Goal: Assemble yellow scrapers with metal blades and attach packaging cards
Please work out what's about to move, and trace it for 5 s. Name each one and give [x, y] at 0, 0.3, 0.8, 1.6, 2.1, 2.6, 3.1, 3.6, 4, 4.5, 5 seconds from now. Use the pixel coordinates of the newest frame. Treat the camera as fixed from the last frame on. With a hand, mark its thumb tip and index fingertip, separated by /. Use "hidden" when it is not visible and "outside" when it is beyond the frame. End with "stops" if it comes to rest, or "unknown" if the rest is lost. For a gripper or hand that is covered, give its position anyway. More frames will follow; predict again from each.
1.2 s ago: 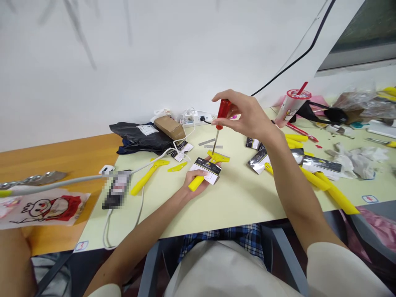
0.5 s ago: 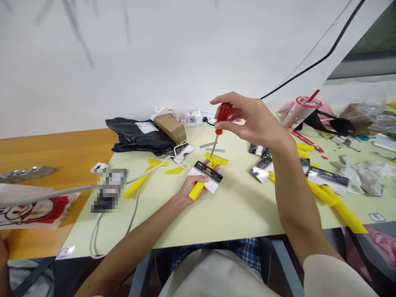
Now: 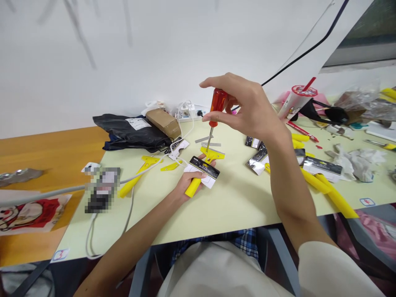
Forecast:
red-handled screwdriver: [215, 116] [212, 114] [211, 113] [209, 116] [211, 117] [211, 117] [213, 115] [212, 118] [210, 117] [210, 116] [206, 121]
right hand: [204, 116]/[199, 88] [204, 117]/[198, 82] [206, 117]/[200, 84] [204, 120]/[199, 98] [208, 118]/[197, 95] [201, 128]/[197, 101] [205, 123]/[203, 97] [197, 124]/[200, 100] [201, 125]/[198, 100] [202, 126]/[200, 99] [201, 134]/[198, 110]

